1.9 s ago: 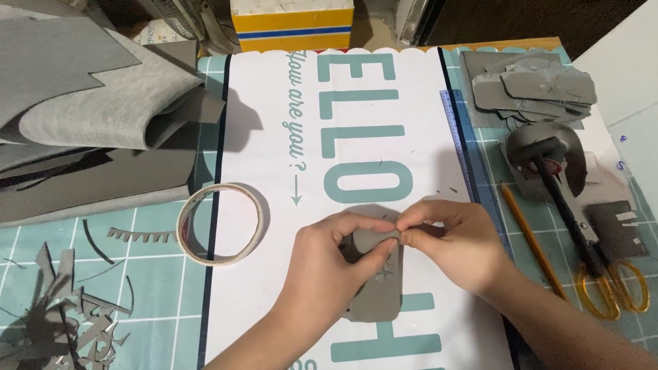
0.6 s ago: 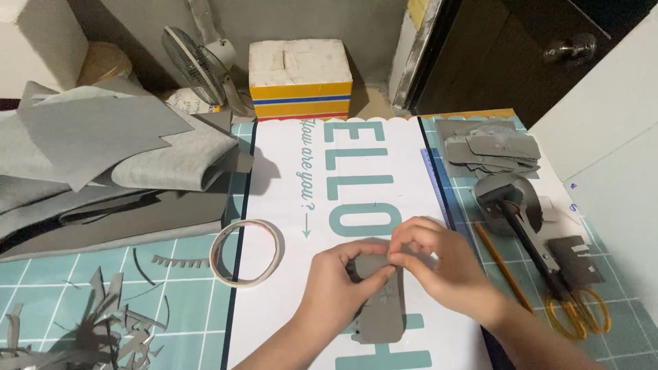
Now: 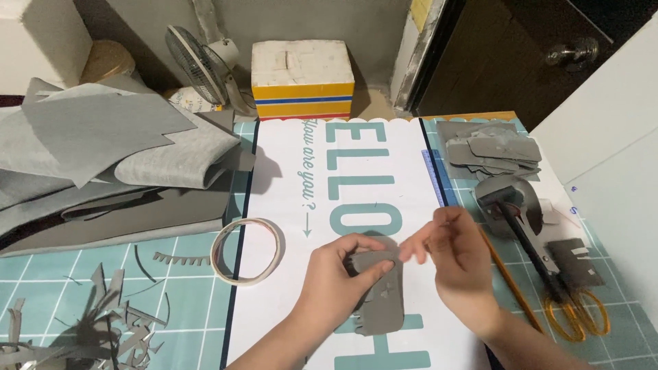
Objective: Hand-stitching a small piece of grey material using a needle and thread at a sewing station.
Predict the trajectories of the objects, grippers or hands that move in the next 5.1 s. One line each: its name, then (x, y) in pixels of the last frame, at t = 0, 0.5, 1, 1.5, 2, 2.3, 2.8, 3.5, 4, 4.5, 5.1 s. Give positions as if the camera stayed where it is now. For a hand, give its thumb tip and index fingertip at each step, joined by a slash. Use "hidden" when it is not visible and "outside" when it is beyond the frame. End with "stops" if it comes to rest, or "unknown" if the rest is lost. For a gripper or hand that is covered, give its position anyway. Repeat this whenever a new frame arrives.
small grey piece with toothed edge and flower motif: (379, 290) (374, 282) (377, 279) (392, 263) (391, 264) (391, 267) (393, 272) (390, 267) (393, 275) (399, 285) (401, 292)
sewing needle with thread: (428, 239) (437, 215) (444, 205) (432, 212) (393, 246) (395, 246) (397, 247) (396, 245) (398, 249) (397, 243) (444, 203)
left hand: (389, 265)/(384, 253) (369, 249)/(381, 238) (374, 249)/(377, 246) (374, 242)/(377, 238) (377, 244)/(383, 241) (378, 245)/(383, 239) (382, 249)/(382, 243) (380, 257)/(381, 250) (383, 260)/(386, 254) (391, 266)/(396, 260) (392, 261)/(392, 261)
right hand: (433, 227)/(430, 229) (444, 208)/(439, 226) (456, 203)/(449, 205) (436, 218)/(434, 214) (404, 261)/(404, 262) (409, 258)/(409, 258) (409, 259)/(410, 261) (400, 252)/(399, 256) (406, 253)/(409, 262) (403, 245)/(404, 260) (449, 202)/(456, 211)

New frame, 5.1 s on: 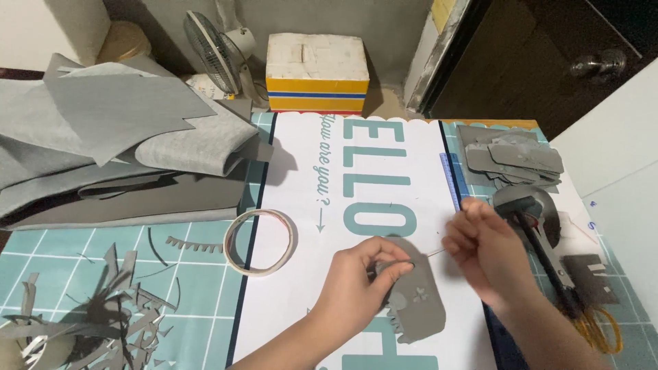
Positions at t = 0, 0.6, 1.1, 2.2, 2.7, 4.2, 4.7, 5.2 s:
small grey piece with toothed edge and flower motif: (414, 295) (407, 291) (411, 275) (413, 280) (412, 276) (364, 286) (367, 289) (382, 283)
sewing needle with thread: (461, 209) (439, 214) (460, 219) (418, 253) (419, 254) (411, 263) (410, 259) (414, 256)
left hand: (407, 264)/(407, 263) (400, 260)/(398, 259) (393, 245)/(395, 235) (399, 249)/(400, 243) (403, 259)/(403, 254) (396, 249)/(404, 251) (401, 255)/(410, 255) (398, 244)/(420, 245)
right hand: (466, 209)/(473, 218) (449, 218)/(439, 216) (471, 226)/(464, 227) (431, 263)/(435, 269) (431, 263)/(438, 274) (428, 274)/(431, 276) (424, 269)/(422, 268) (427, 268)/(432, 268)

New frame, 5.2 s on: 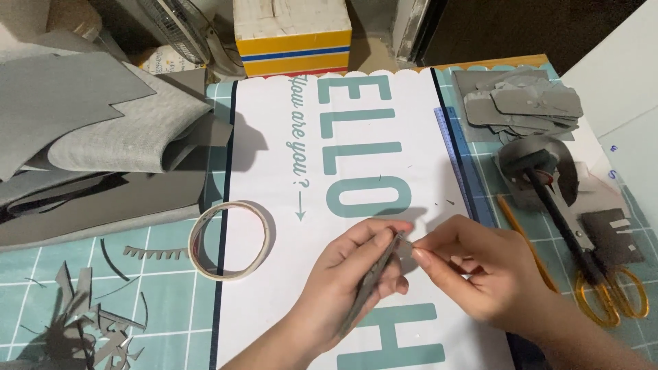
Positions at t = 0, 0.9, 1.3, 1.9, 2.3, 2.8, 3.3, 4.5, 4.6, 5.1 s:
small grey piece with toothed edge and flower motif: (371, 281) (394, 298) (414, 271) (406, 253) (415, 254) (410, 236) (420, 239) (408, 219) (401, 229) (418, 239)
sewing needle with thread: (407, 243) (414, 243) (412, 233) (476, 214) (447, 218) (475, 205) (411, 236) (408, 231) stops
left hand: (386, 233)/(413, 231) (413, 262)/(414, 225) (402, 253)/(403, 219) (384, 234)/(395, 213) (387, 234)/(398, 224) (382, 234)/(388, 228) (395, 243)/(394, 235) (378, 237)/(386, 231) (395, 248)/(401, 245) (391, 252)/(402, 248)
right hand: (423, 255)/(429, 255) (424, 251)/(427, 249) (424, 232)/(419, 241) (496, 207)/(493, 212) (452, 225)/(446, 205) (479, 208)/(465, 212) (423, 251)/(429, 261) (421, 243)/(426, 253) (418, 241)/(423, 249) (408, 246)/(407, 242)

